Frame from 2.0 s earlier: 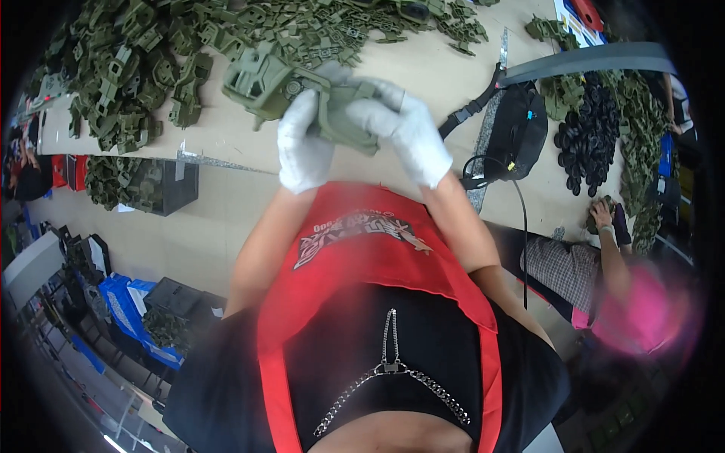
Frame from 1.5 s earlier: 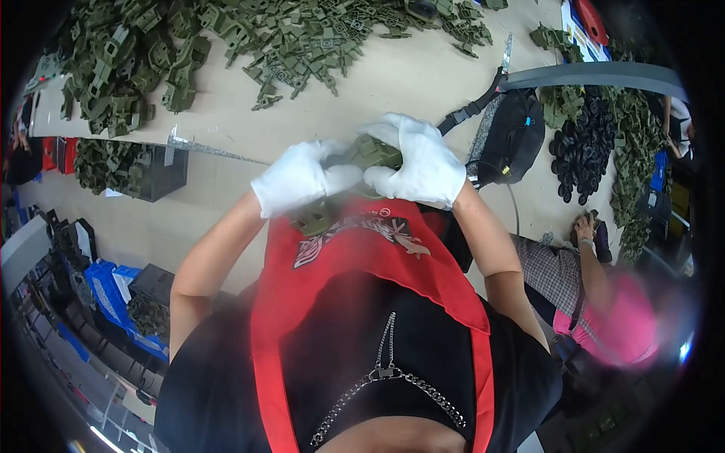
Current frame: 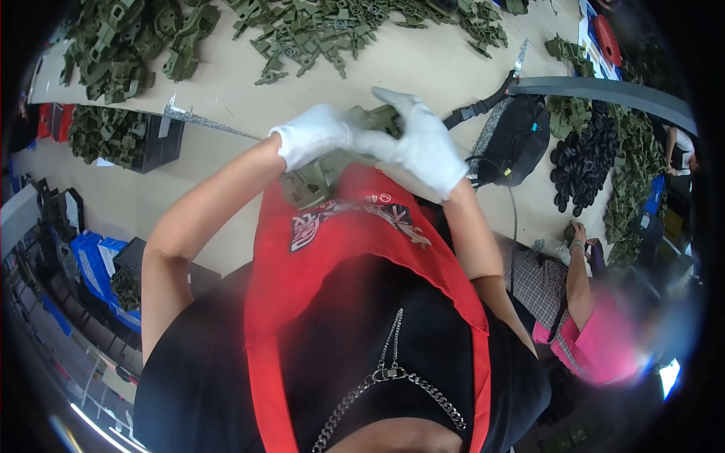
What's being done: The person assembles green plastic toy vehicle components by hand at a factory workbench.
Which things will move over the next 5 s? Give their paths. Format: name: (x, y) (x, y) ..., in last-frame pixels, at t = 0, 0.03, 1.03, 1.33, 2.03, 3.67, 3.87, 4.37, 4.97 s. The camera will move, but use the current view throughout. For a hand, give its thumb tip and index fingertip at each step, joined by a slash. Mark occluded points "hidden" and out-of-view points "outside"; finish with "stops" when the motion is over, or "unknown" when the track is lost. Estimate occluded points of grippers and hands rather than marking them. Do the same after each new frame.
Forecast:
green toy vehicle body: (340, 156) (341, 156) (366, 139) (348, 157) (365, 157) hidden hidden hidden hidden
green toy vehicle body shell: hidden hidden hidden hidden hidden (188, 40) (293, 49) (312, 86) (339, 81)
green toy vehicle cover shell: hidden hidden hidden hidden hidden (186, 27) (291, 35) (371, 91) (385, 84)
left hand: (372, 146)/(359, 141) (370, 147)/(356, 141) (332, 167)/(327, 113) (341, 163)/(329, 127) (342, 156)/(337, 125) (195, 51)/(187, 52) (265, 77)/(254, 47) (326, 120)/(320, 75) (356, 80)/(333, 34)
right hand: (372, 129)/(384, 91) (368, 130)/(383, 90) (433, 131)/(434, 111) (358, 148)/(367, 118) (351, 146)/(344, 129) (422, 26)/(421, 16) (346, 54)/outside (361, 116)/(365, 91) (413, 41)/(415, 38)

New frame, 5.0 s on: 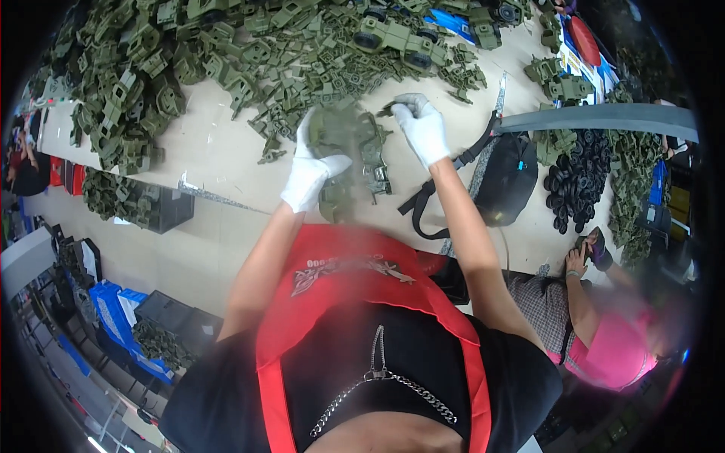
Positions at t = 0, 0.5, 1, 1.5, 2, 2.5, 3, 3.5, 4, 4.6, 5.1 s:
green toy vehicle body shell: (332, 161) (347, 178) (355, 176) (346, 192) (321, 197) (316, 204) (304, 180) (310, 186) (320, 183) (328, 190) (295, 170)
green toy vehicle cover shell: (373, 156) (373, 156) (373, 156) (373, 156) (373, 156) (373, 156) (375, 153) (409, 161) (368, 166) (330, 183) (305, 164)
small green plastic part: (386, 110) (369, 144) (371, 137) hidden hidden hidden hidden hidden hidden hidden hidden
small green plastic part: hidden hidden hidden (457, 100) (352, 213) (347, 227) hidden hidden hidden hidden hidden
left hand: (347, 160)/(320, 114) (361, 171)/(337, 133) (370, 176)/(347, 140) (345, 193)/(354, 177) (336, 199)/(333, 180) (333, 224)/(337, 203) (306, 172)/(301, 158) (319, 178)/(314, 158) (298, 181)/(320, 155) (339, 186)/(330, 148) (293, 171)/(299, 128)
right hand: (395, 108)/(397, 103) (364, 147)/(373, 144) (374, 143)/(380, 143) (454, 108)/(462, 100) (360, 219)/(364, 213) (355, 231)/(356, 224) (374, 150)/(390, 142) (387, 166)/(401, 163) (367, 150)/(371, 135) (340, 175)/(338, 165) (350, 195)/(352, 149)

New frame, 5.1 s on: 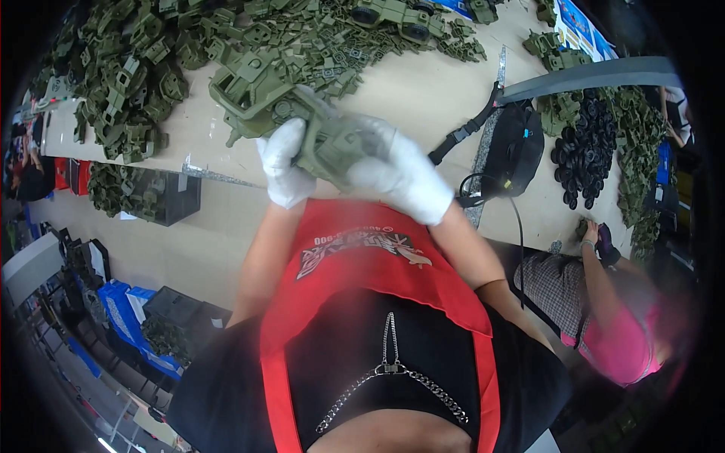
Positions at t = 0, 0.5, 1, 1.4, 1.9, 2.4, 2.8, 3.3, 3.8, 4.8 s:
green toy vehicle body shell: (294, 127) (340, 142) (356, 202) (341, 202) (363, 190) (349, 205) (364, 213) (342, 173) (554, 40) hidden
green toy vehicle cover shell: (304, 116) (352, 137) (357, 191) (342, 191) (355, 182) (342, 201) (352, 210) (344, 165) (548, 34) hidden
left hand: (292, 128)/(298, 89) (318, 177)/(309, 147) (367, 228)/(355, 179) (365, 205)/(364, 180) (342, 206)/(326, 168) (353, 211)/(342, 183) (352, 214)/(342, 188) (347, 181)/(345, 144) (215, 110)/(187, 118) (283, 106)/(277, 58)
right hand: (351, 145)/(352, 106) (379, 159)/(370, 115) (373, 210)/(365, 159) (363, 173)/(360, 143) (405, 167)/(414, 144) (342, 202)/(342, 179) (355, 205)/(350, 183) (346, 198)/(351, 159) (555, 29)/(540, 20) (411, 170)/(390, 103)

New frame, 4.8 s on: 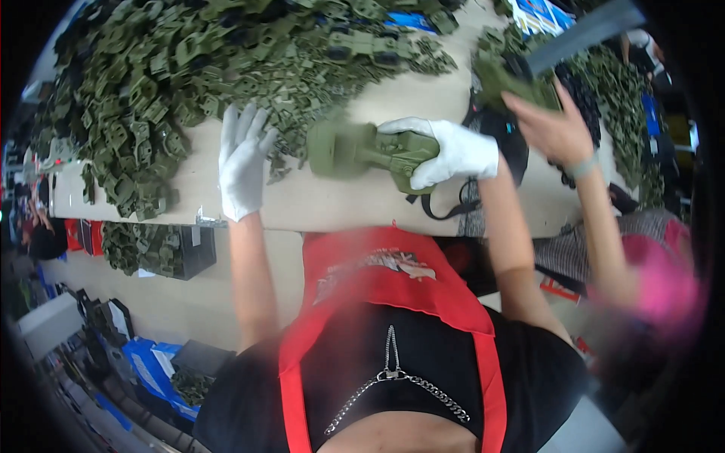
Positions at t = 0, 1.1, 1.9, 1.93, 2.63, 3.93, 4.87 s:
green toy vehicle body shell: (372, 154) (322, 174) (335, 182) (334, 185) (340, 194) (323, 202) (324, 218)
green toy vehicle cover shell: (369, 145) (364, 161) (383, 171) stops
bunch of small green plastic parts: (431, 57) (431, 57) (403, 108) stops
left hand: (283, 151)/(270, 108) (328, 201)/(326, 172) (333, 164)/(339, 155) (331, 165)/(338, 156) (350, 183)/(325, 159) (328, 194)/(332, 189) (345, 223)/(344, 211)
right hand: (407, 188)/(376, 132) (383, 180)/(382, 146) (411, 127)/(418, 116) (406, 138)/(411, 127) (359, 156)/(363, 143) (381, 126)/(375, 113) (370, 242)/(366, 233)

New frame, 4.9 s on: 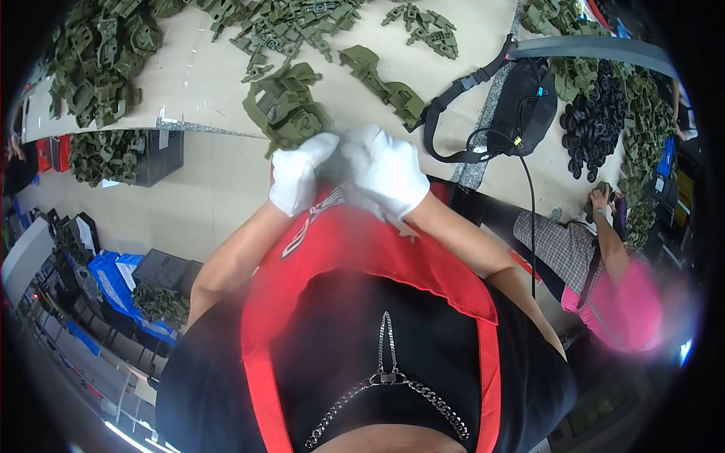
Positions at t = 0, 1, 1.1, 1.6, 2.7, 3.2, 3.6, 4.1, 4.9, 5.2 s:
green toy vehicle body shell: (300, 127) (275, 96) (277, 93) (266, 78) (300, 56) (344, 62) (361, 142) (376, 135) (346, 146) (370, 113)
green toy vehicle cover shell: (383, 86) (346, 126) (342, 124) (331, 114) (305, 42) (355, 54) (368, 127) (376, 122) (349, 134) (367, 102)
left hand: (326, 137)/(327, 122) (265, 86)/(275, 66) (263, 86)/(277, 66) (225, 76)/(265, 52) (318, 44)/(304, 10) (326, 124)/(329, 95) (365, 163)/(358, 118) (375, 163)/(356, 109) (370, 143)/(368, 122) (342, 141)/(320, 82)
right hand: (350, 165)/(348, 153) (340, 109)/(350, 91) (341, 106)/(349, 89) (328, 106)/(328, 96) (324, 27)/outside (383, 81)/(381, 47) (396, 141)/(373, 81) (402, 145)/(386, 79) (368, 120)/(374, 74) (436, 93)/(431, 76)

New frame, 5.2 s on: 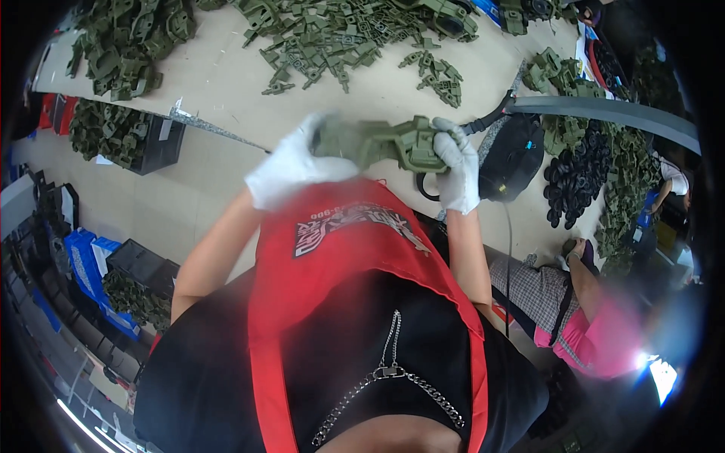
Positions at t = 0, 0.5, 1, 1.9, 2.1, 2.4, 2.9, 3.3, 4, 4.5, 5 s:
green toy vehicle body shell: (379, 146) (350, 178) (387, 174) (562, 63) hidden hidden hidden hidden hidden hidden hidden
green toy vehicle cover shell: (379, 136) (349, 171) (385, 165) (559, 58) hidden hidden hidden hidden hidden hidden hidden
green toy vehicle body shell: hidden hidden hidden hidden hidden (251, 5) (358, 80) (347, 113) (324, 103) (312, 86) (345, 92)
green toy vehicle cover shell: hidden hidden hidden hidden hidden outside (359, 71) (348, 101) (374, 93) hidden hidden
green toy truck with black wheels: (442, 14) (442, 14) (442, 14) (442, 14) (442, 14) (442, 14) (442, 14) (442, 14) (427, 4) outside hidden
left hand: (354, 167)/(341, 110) (356, 188)/(352, 155) (357, 174)/(358, 147) (200, 35)/(170, 46) (203, 17)/(169, 28) (263, 3)/(256, 14) (339, 122)/(328, 58) (328, 85)/(340, 78) (323, 91)/(332, 88) (320, 89)/(326, 76) (340, 70)/(355, 74)
right hand: (439, 138)/(436, 122) (344, 172)/(342, 144) (364, 160)/(357, 135) (558, 50)/(551, 46) (483, 52)/(475, 43) (402, 82)/(402, 73) (383, 47)/(334, 47) (354, 129)/(373, 78) (395, 30)/(436, 16) unknown

